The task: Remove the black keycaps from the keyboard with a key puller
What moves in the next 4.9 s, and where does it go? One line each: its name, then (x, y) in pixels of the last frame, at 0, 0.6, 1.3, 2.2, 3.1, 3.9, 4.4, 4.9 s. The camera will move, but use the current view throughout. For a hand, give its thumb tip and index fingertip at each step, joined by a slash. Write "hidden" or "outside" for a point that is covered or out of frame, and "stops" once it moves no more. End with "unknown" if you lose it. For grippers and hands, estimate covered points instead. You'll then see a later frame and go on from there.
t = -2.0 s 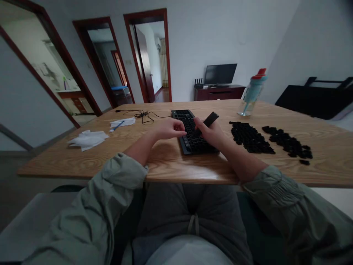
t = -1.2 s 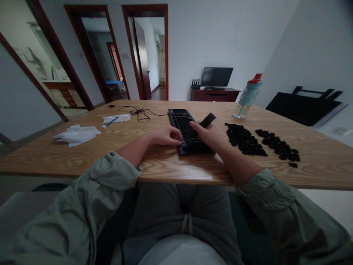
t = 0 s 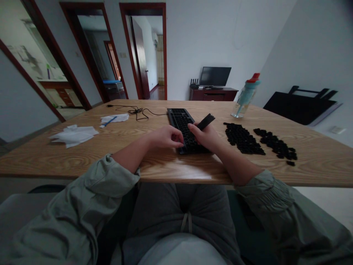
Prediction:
flat black key puller tool: (204, 123) (209, 128) (209, 129) (209, 130) (211, 134) (210, 133) (211, 136) (210, 131)
right hand: (189, 125)/(192, 132) (192, 127)/(195, 137) (192, 125)/(194, 134) (192, 125)/(194, 133) (193, 129)/(193, 135) (193, 127)/(193, 133) (193, 131)/(193, 136) (193, 125)/(194, 133)

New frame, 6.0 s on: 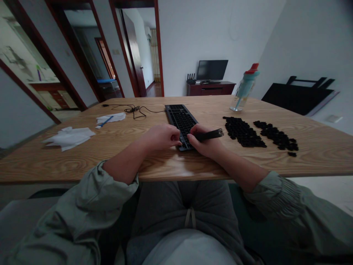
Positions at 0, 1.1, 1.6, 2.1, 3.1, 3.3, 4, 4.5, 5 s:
flat black key puller tool: (208, 135) (192, 119) (195, 121) (197, 121) (199, 119) (200, 118) (218, 118) (244, 135) (314, 195)
left hand: (181, 144)/(176, 143) (177, 140)/(176, 140) (178, 140)/(180, 137) (178, 141)/(181, 140) (178, 144)/(183, 142) (177, 138)/(180, 137) (179, 231)/(185, 223) (178, 224)/(181, 220) (177, 226)/(180, 220)
right hand: (188, 136)/(191, 138) (182, 134)/(184, 137) (180, 136)/(183, 139) (180, 135)/(183, 136) (183, 134)/(185, 136) (183, 132)/(185, 134) (196, 119)/(188, 127) (221, 144)/(219, 144) (298, 187)/(278, 194)

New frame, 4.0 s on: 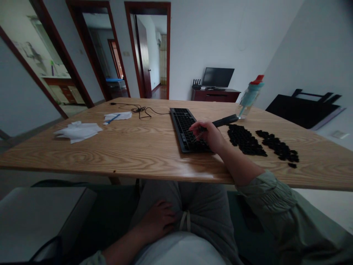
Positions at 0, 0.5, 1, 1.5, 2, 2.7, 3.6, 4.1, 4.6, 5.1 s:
flat black key puller tool: (221, 123) (245, 140) (309, 204) (318, 205) (313, 199) (310, 200) (281, 194) (307, 139) (308, 135) (205, 103)
left hand: (175, 231)/(181, 224) (174, 223)/(177, 221) (173, 226)/(176, 220) (173, 225)/(175, 220) (174, 226)/(175, 220) (177, 225)/(175, 221) (220, 189)/(217, 193) (173, 117)/(172, 123) (170, 119)/(169, 125) (196, 127)/(195, 124)
right hand: (200, 123)/(191, 129) (222, 147)/(221, 147) (295, 195)/(275, 200) (311, 209)/(289, 199) (316, 197)/(291, 187) (286, 195)/(280, 193) (260, 190)/(257, 177) (299, 149)/(303, 147) (297, 134)/(302, 138) (201, 100)/(197, 114)

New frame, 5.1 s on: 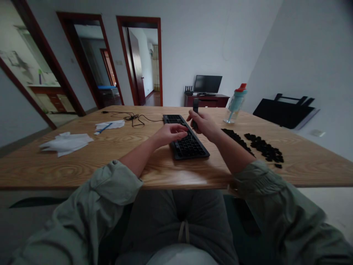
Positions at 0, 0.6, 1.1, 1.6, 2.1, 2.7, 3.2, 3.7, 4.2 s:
flat black key puller tool: (195, 112) (191, 120) (192, 120) (194, 119) (193, 120) (193, 120) (194, 120) (192, 123) (194, 124)
left hand: (188, 135)/(187, 132) (184, 141)/(182, 137) (182, 138)/(181, 137) (182, 138)/(181, 137) (183, 139)/(182, 138) (183, 139)/(179, 136) (182, 138)/(179, 137) (175, 133)/(172, 133) (175, 142)/(173, 140)
right hand: (192, 110)/(189, 122) (186, 118)/(185, 127) (186, 117)/(186, 125) (190, 115)/(186, 124) (187, 117)/(185, 125) (188, 117)/(186, 125) (188, 116)/(186, 125) (183, 125)/(184, 131) (186, 129)/(185, 130)

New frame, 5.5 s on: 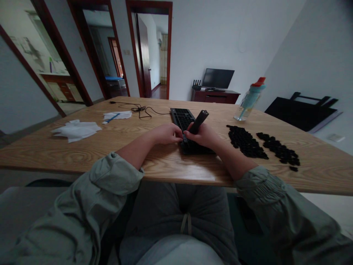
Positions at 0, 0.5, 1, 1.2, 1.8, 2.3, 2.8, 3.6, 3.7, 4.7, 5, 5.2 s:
flat black key puller tool: (197, 124) (196, 122) (198, 123) (196, 123) (192, 121) (196, 122) (197, 123) (195, 118) (196, 116) (198, 114) (199, 114) (201, 113)
left hand: (181, 141)/(182, 142) (182, 143)/(182, 143) (182, 144)/(182, 143) (182, 143)/(183, 142) (182, 144)/(182, 142) (183, 143)/(183, 143) (183, 144)/(183, 143) (183, 144)/(183, 142) (183, 144)/(182, 142) (192, 143)/(187, 142) stops
right hand: (185, 134)/(187, 135) (183, 136)/(187, 137) (182, 137)/(185, 138) (182, 139)/(185, 138) (187, 141)/(186, 139) (188, 141)/(186, 138) (188, 142)/(185, 139) (187, 126)/(186, 125) (187, 116)/(186, 121) (190, 105)/(189, 120) (192, 103)/(189, 119) (194, 104)/(190, 118)

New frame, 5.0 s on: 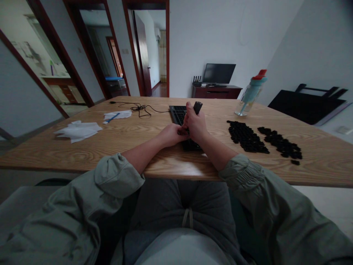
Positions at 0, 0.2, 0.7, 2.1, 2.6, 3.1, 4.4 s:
flat black key puller tool: (196, 110) (198, 109) (210, 103) (319, 141) (271, 78) (203, 108) (193, 111)
left hand: (191, 137)/(186, 139) (190, 138)/(187, 138) (190, 138)/(188, 137) (181, 122)/(180, 121) (178, 127)/(177, 128) (184, 133)/(185, 132) (185, 136)/(182, 136)
right hand: (188, 100)/(187, 116) (191, 100)/(188, 115) (204, 91)/(198, 105) (308, 150)/(311, 151) (254, 86)/(259, 94) (197, 100)/(195, 114) (183, 111)/(185, 119)

